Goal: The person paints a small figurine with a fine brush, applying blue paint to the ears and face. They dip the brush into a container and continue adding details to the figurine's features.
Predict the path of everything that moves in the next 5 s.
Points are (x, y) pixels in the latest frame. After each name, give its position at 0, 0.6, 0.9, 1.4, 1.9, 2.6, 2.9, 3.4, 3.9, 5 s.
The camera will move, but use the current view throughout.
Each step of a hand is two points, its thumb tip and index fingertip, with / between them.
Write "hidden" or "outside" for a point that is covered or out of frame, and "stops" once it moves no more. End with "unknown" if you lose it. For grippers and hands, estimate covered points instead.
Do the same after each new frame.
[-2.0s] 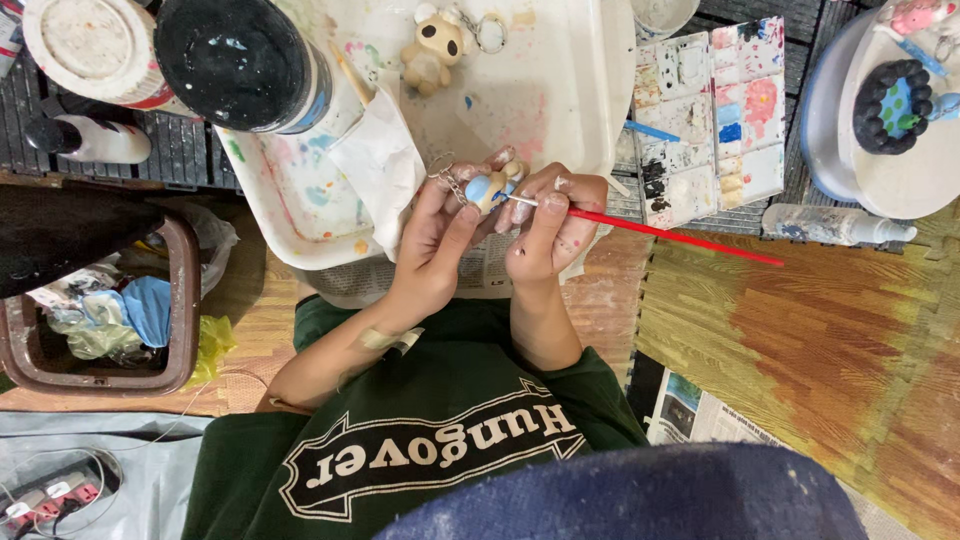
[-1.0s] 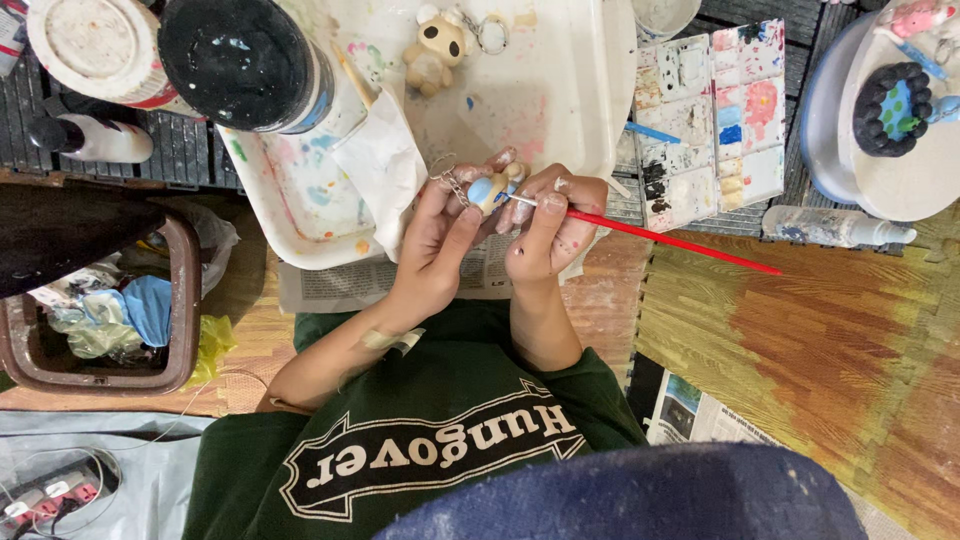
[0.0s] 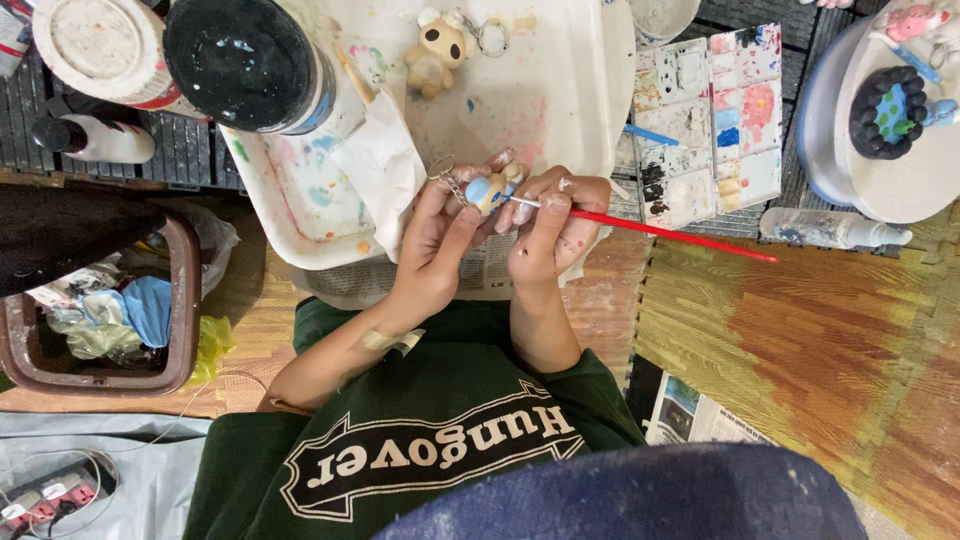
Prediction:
blue-eared figurine keychain: (490, 189) (490, 189) (490, 188) (490, 188) (477, 187) (500, 156) (495, 148) (508, 132) (484, 144) (512, 154)
red fine paintbrush: (642, 228) (642, 232) (641, 234) (643, 232) (634, 243) (553, 248) (557, 234) (557, 223) (542, 231) (531, 221)
left hand: (473, 213)/(483, 172) (474, 212)/(481, 171) (474, 213)/(483, 170) (473, 212)/(482, 173) (443, 192)/(467, 151) (488, 197)/(482, 118) (496, 194)/(461, 87) (485, 174)/(473, 98) (482, 183)/(470, 91) (475, 193)/(477, 101)
right hand: (558, 198)/(558, 193) (553, 197)/(552, 193) (553, 199)/(551, 192) (559, 197)/(556, 192) (601, 193)/(600, 180) (505, 182)/(545, 175) (504, 171)/(539, 166) (508, 161)/(539, 156) (504, 163)/(537, 161) (493, 183)/(545, 167)

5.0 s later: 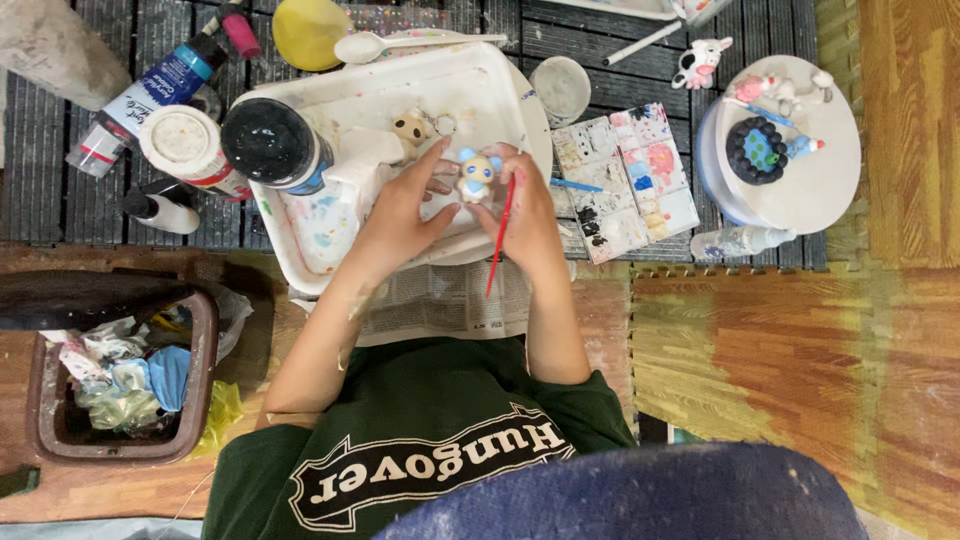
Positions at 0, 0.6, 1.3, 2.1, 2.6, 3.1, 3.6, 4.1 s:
blue-eared figurine keychain: (477, 174) (475, 178) (471, 225) stops
red fine paintbrush: (501, 228) (508, 230) (535, 235) (590, 234) (384, 206) (414, 213) (434, 172) outside
paint jar with black lid: (276, 147) (276, 147) (276, 147) (276, 147) (318, 190) (310, 195) (286, 270) (239, 326)
paint-stained white tray: (390, 165) (390, 165) (407, 160) (403, 193) (380, 270) stops
crumpled white tissue: (357, 168) (357, 168) (357, 168) (357, 168) (333, 280) (298, 267) (286, 346) (286, 346)
left hand: (453, 211)/(446, 138) (456, 209)/(450, 168) (442, 233)/(428, 183) (305, 248)/(288, 230) (304, 249)/(301, 237) (327, 252)/(302, 224) (351, 270)/(281, 212) (362, 260)/(301, 201)
right hand: (468, 204)/(504, 181) (470, 217)/(491, 165) (503, 187)/(515, 167) (559, 166)/(541, 159) (342, 238)/(352, 158) (347, 212)/(365, 130) (381, 191)/(388, 140) outside

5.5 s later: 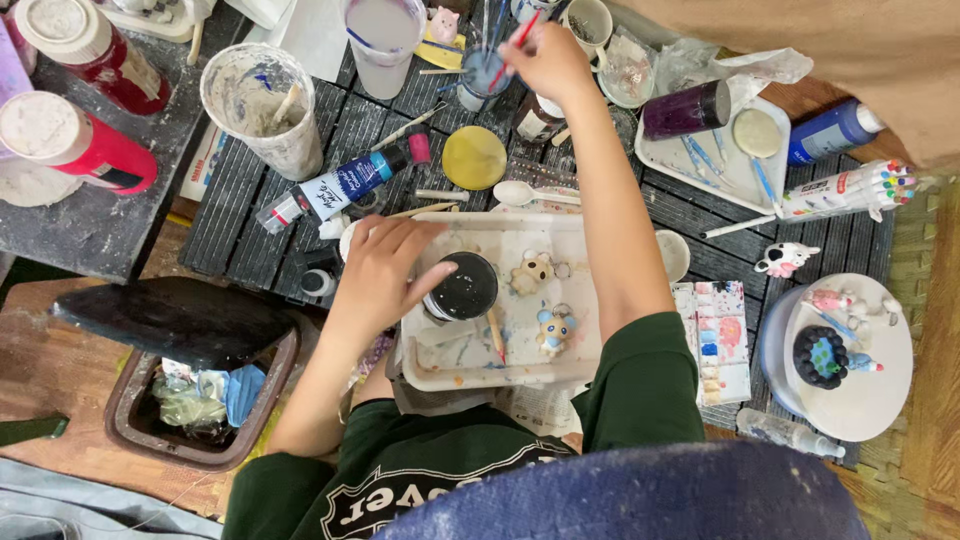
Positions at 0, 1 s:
red fine paintbrush: (514, 48) (504, 83)
left hand: (450, 268)/(437, 229) (422, 238)/(428, 212)
right hand: (506, 51)/(516, 52) (524, 77)/(535, 80)

